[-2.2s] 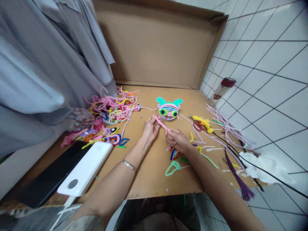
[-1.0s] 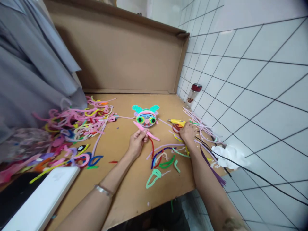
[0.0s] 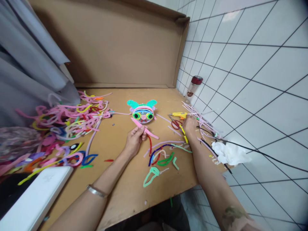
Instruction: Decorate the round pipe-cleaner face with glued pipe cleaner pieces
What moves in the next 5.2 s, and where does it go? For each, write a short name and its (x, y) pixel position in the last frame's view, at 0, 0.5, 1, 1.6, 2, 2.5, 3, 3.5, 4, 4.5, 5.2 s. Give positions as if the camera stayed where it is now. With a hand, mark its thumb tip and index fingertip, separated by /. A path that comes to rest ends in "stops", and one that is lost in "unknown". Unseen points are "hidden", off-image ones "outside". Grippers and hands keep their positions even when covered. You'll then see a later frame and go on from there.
folded pink pipe cleaner piece: (144, 130) (142, 130) (142, 127) (136, 126) (139, 127) stops
red-handled scissors: (176, 124) (174, 125) (171, 120) (154, 132) stops
left hand: (146, 127)/(147, 129) (142, 126)/(144, 128) (143, 127)/(142, 125) (135, 123)/(140, 124) (139, 123)/(143, 126) (140, 123)/(142, 127) stops
right hand: (187, 119)/(186, 117) (175, 124)/(174, 123) (167, 120)/(169, 114) (153, 134)/(152, 126) (154, 132)/(154, 130) (153, 132)/(153, 127) (154, 132)/(154, 128) stops

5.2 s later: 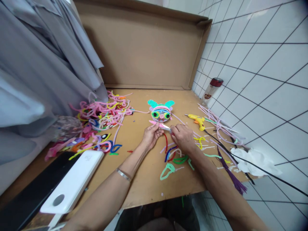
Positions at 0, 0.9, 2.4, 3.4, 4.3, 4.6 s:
folded pink pipe cleaner piece: (160, 125) (161, 126) (165, 131) (164, 129) (166, 125) (165, 128)
red-handled scissors: (170, 130) (171, 132) (192, 126) stops
left hand: (161, 122)/(161, 126) (166, 127)/(164, 127) stops
right hand: (172, 131)/(171, 129) (170, 132)/(171, 132) (199, 124)/(201, 121) (185, 122)/(181, 123) (168, 131)/(168, 136) (169, 131)/(169, 138)

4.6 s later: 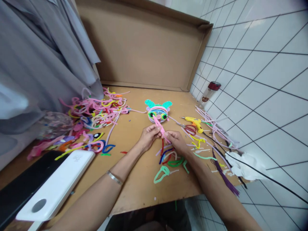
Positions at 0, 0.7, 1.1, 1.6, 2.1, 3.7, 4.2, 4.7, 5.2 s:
folded pink pipe cleaner piece: (161, 129) (161, 131) (161, 129) (159, 128) (161, 130) (162, 129) (156, 125) (150, 121) (147, 126)
red-handled scissors: (189, 129) (187, 129) (177, 127) (168, 133) (168, 133) hidden (192, 128) stops
left hand: (162, 128)/(161, 130) (163, 129)/(161, 131) (161, 127)/(158, 130) (160, 128)/(159, 129) (160, 126)/(159, 129) (162, 129)/(159, 128) (154, 120)/(152, 122) (146, 116)/(144, 118) (139, 113)/(142, 116)
right hand: (166, 132)/(165, 140) (190, 129)/(187, 124) (174, 130)/(173, 121) (167, 136)/(166, 131) (167, 136)/(166, 130) (192, 146)/(186, 119) unknown

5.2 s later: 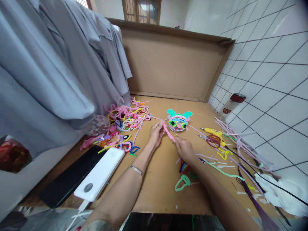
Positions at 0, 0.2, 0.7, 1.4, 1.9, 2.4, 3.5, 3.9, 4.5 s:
folded pink pipe cleaner piece: (168, 133) (168, 132) (165, 134) (182, 130) (193, 135) (196, 137) (182, 139) (184, 140) (173, 138)
left hand: (164, 121)/(165, 124) (163, 122)/(162, 125) (160, 122)/(159, 126) (174, 131)/(172, 135) (186, 145)/(184, 148) (190, 148)/(186, 152) (179, 137)/(180, 138) (172, 131)/(169, 139) (168, 125)/(169, 128)
right hand: (174, 140)/(172, 143) (174, 140)/(172, 143) (172, 142)/(169, 144) (193, 130)/(190, 131) (200, 128)/(197, 132) (200, 127)/(201, 132) (180, 140)/(180, 144) (182, 140)/(182, 142) (176, 147)/(176, 148)

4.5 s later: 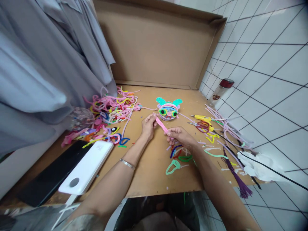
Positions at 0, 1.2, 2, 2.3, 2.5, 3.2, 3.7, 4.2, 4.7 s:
folded pink pipe cleaner piece: (163, 126) (153, 127) (175, 82) (173, 84) (173, 84) (158, 111) (160, 113) (166, 107) (167, 103)
left hand: (157, 113)/(159, 117) (145, 111)/(148, 117) unknown
right hand: (165, 134)/(165, 136) (155, 134)/(155, 139) (169, 96)/(171, 97) (167, 98)/(173, 100) (169, 97)/(173, 99) (160, 120)/(161, 122) (162, 122)/(163, 126) (170, 117)/(169, 121) (174, 114)/(172, 119)

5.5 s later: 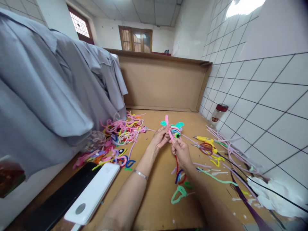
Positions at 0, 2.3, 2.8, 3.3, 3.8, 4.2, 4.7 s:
folded pink pipe cleaner piece: (169, 130) (166, 133) (168, 138) (168, 138) (167, 139) (172, 142) (178, 142)
left hand: (171, 125)/(170, 127) (168, 123)/(168, 126) (171, 131)/(170, 134) (171, 131)/(169, 136) (169, 131)/(168, 134) (175, 135)/(175, 137) (182, 142)/(181, 144)

